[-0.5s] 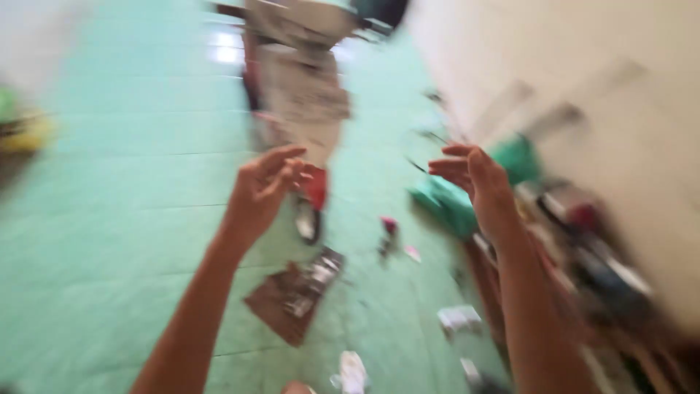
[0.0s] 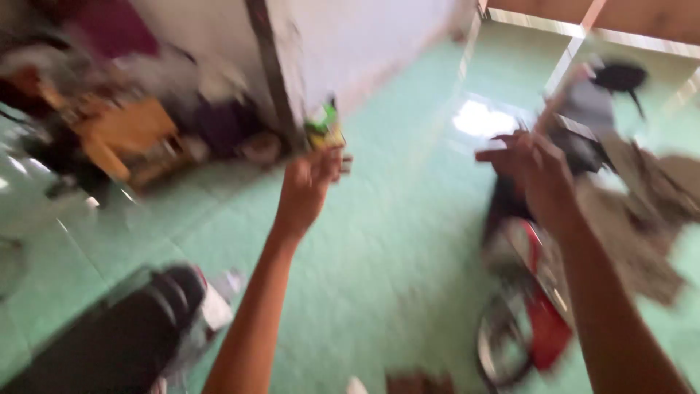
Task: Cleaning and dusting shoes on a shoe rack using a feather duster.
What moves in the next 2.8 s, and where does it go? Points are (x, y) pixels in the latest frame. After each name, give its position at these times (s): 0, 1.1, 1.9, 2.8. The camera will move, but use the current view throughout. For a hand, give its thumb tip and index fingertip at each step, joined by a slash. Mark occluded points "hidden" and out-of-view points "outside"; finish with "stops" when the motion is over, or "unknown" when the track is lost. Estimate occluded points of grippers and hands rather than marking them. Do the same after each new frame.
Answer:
left hand: (339, 173)/(347, 158) outside outside outside
right hand: (522, 140)/(498, 143) outside outside unknown

